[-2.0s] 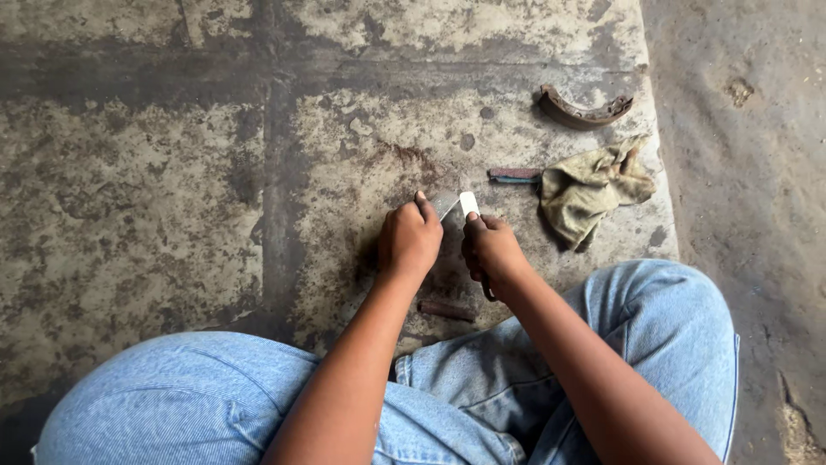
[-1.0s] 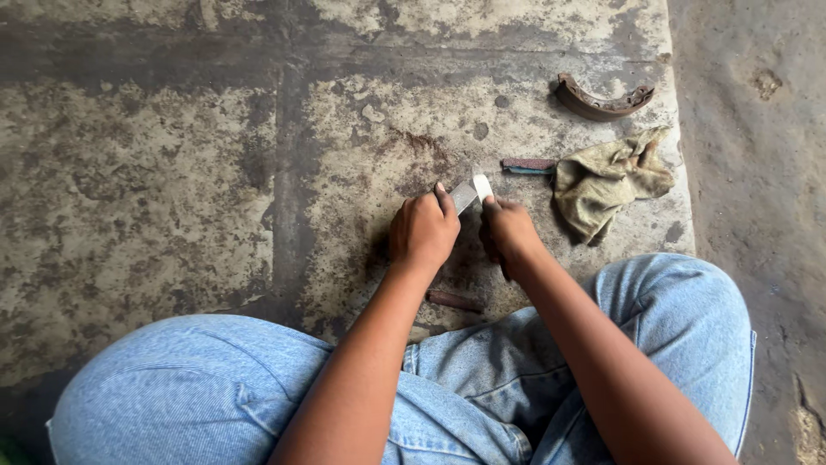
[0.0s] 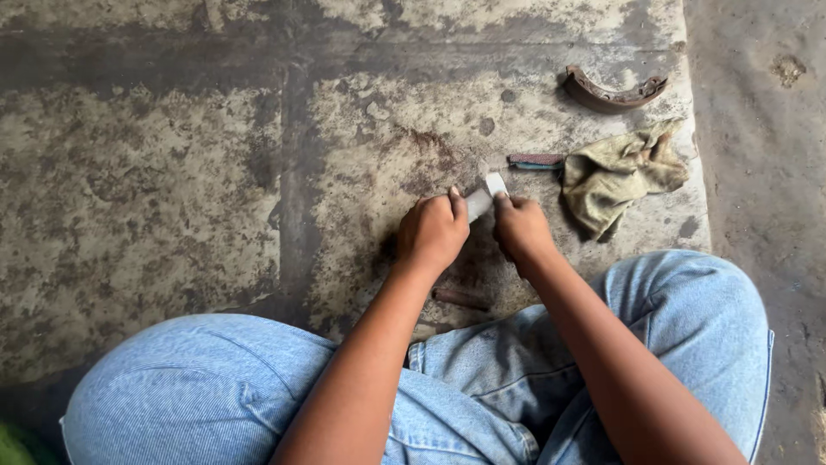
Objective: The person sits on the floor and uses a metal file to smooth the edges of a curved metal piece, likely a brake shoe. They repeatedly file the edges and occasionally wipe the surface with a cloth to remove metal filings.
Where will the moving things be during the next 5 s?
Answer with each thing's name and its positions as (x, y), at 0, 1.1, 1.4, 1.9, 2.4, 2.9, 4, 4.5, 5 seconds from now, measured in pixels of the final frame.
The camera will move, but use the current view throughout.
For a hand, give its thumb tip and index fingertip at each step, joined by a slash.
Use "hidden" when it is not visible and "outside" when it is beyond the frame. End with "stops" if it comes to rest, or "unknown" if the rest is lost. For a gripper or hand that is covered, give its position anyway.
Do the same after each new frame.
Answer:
flat metal file: (506, 218) (511, 220) (508, 215) (567, 199) (533, 210) (481, 219) (489, 204) (563, 163) (481, 199)
curved brake shoe with grey face: (467, 211) (466, 207) (466, 204) (465, 204) (460, 209) (450, 201) (442, 194) (436, 193) (432, 194)
left hand: (458, 189)/(453, 220) (454, 187)/(454, 220) (457, 186)/(453, 217) (457, 188)/(448, 220) (451, 186)/(447, 219) (444, 177)/(438, 203) (434, 173)/(431, 201) (427, 176)/(428, 205) (422, 173)/(420, 198)
right hand: (495, 190)/(490, 216) (506, 195)/(499, 212) (502, 203)/(495, 214) (498, 212)/(492, 217) (516, 196)/(506, 201) (481, 211)/(476, 223) (490, 194)/(484, 211) (496, 186)/(492, 201) (479, 202)/(481, 208)

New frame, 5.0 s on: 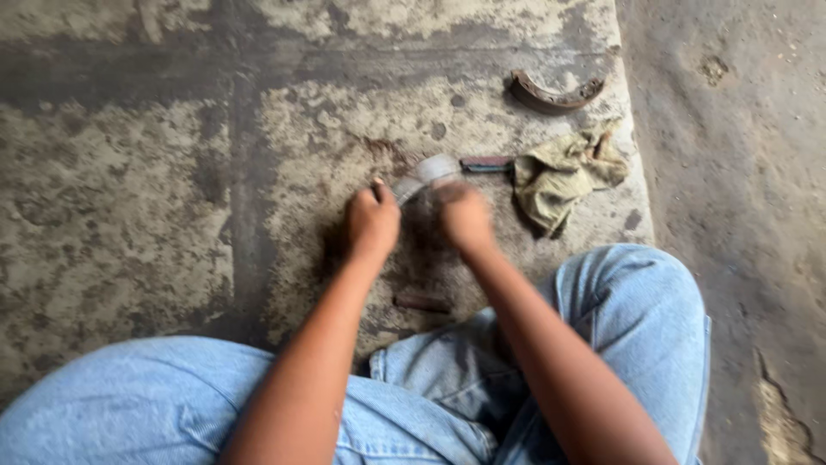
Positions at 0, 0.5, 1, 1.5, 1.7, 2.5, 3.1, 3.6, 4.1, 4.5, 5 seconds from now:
flat metal file: (445, 200) (464, 191) (480, 172) (557, 143) (510, 137) (473, 154) (454, 152) (468, 172) (432, 180) (432, 178) (464, 139)
curved brake shoe with grey face: (394, 198) (405, 193) (385, 191) (410, 165) (412, 151) (408, 156) (401, 178) (401, 179) (397, 180) (397, 176) (404, 170)
left hand: (381, 177)/(382, 202) (394, 177)/(392, 205) (370, 174)/(377, 203) (391, 146)/(400, 188) (390, 130)/(401, 170) (390, 140)/(402, 182) (386, 154)/(392, 191) (385, 158)/(393, 191) (381, 154)/(389, 190) (380, 155)/(390, 197) (387, 151)/(389, 192)
right hand: (443, 203)/(446, 209) (457, 187)/(454, 198) (481, 163)/(471, 182) (564, 121)/(549, 143) (527, 109)/(511, 130) (481, 123)/(455, 144) (455, 148)/(455, 162) (454, 165)/(453, 166) (431, 179)/(436, 181) (429, 175)/(435, 179) (457, 141)/(462, 142)

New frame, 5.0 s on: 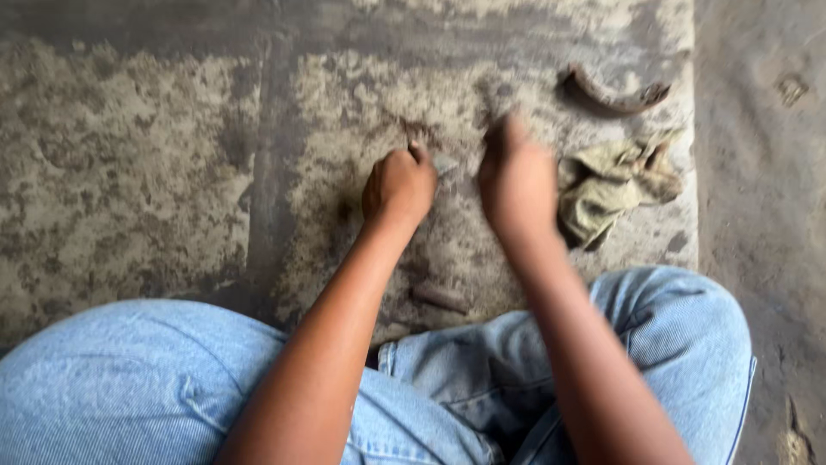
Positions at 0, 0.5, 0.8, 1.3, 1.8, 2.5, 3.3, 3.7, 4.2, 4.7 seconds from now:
flat metal file: (505, 142) (520, 113) (495, 152) (497, 142) (487, 158) (466, 178) (469, 184) (513, 137) (485, 160) (526, 127)
right hand: (497, 144)/(501, 145) (505, 137)/(510, 141) (497, 155)/(500, 156) (486, 141)/(488, 160) (478, 149)/(487, 161) (462, 176)/(473, 176) (463, 168)/(477, 179) (504, 132)/(513, 138) (490, 152)/(483, 156) (522, 122)/(504, 137)

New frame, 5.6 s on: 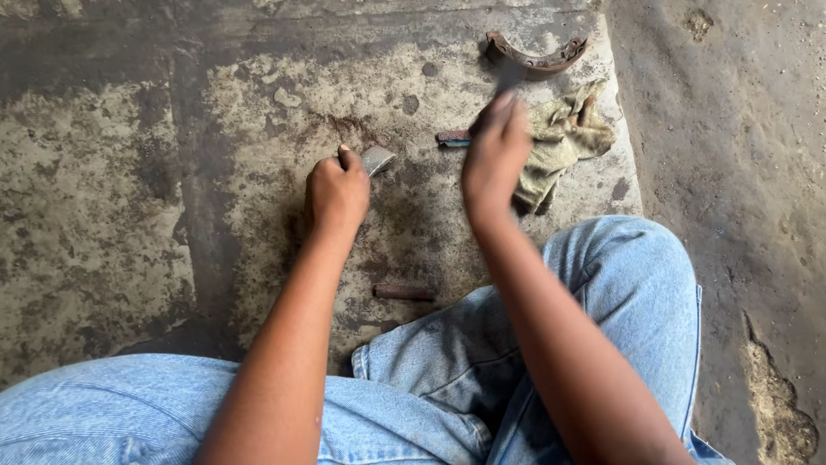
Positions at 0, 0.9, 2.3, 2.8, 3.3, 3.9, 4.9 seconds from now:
flat metal file: (498, 110) (413, 180) (516, 125) (408, 175) (407, 158) (413, 152) (451, 120)
curved brake shoe with grey face: (366, 167) (378, 168) (367, 164) (374, 161) (366, 156) (365, 159) (371, 150)
left hand: (350, 153)/(361, 185) (361, 148)/(366, 183) (353, 144)/(358, 172) (356, 139)/(361, 171) (349, 135)/(356, 166) (343, 131)/(351, 151) (354, 141)/(363, 160)
right hand: (503, 103)/(478, 120) (403, 164)/(413, 185) (463, 116)/(452, 139) (400, 159)/(401, 185) (391, 141)/(403, 164) (380, 140)/(400, 164) (452, 101)/(437, 123)

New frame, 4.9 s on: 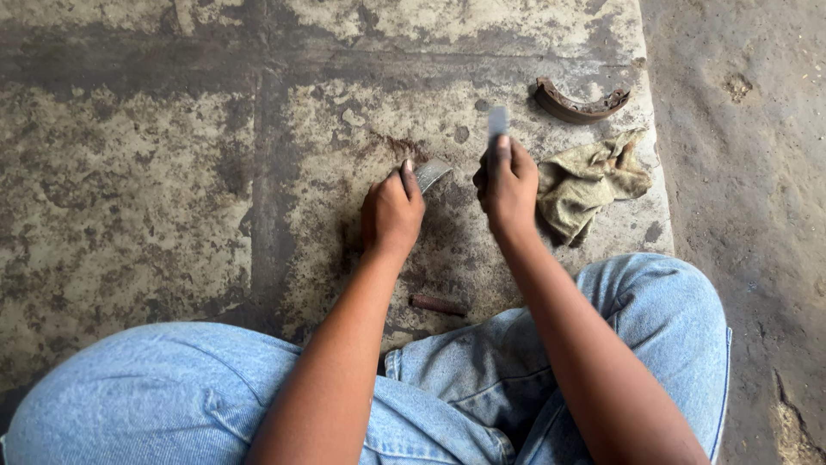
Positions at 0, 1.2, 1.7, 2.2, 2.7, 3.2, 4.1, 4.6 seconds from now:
flat metal file: (499, 158) (499, 170) (464, 185) (490, 160) (545, 131) (534, 188) (455, 198) (558, 164)
curved brake shoe with grey face: (422, 180) (417, 182) (421, 191) (426, 189) (426, 183) (429, 186) (413, 198) (426, 192)
right hand: (501, 141)/(485, 160) (499, 154)/(485, 181) (462, 171)/(459, 182) (488, 142)/(479, 159) (546, 117)/(516, 143) (497, 159)/(485, 181) (458, 197)/(462, 202) (523, 168)/(502, 186)

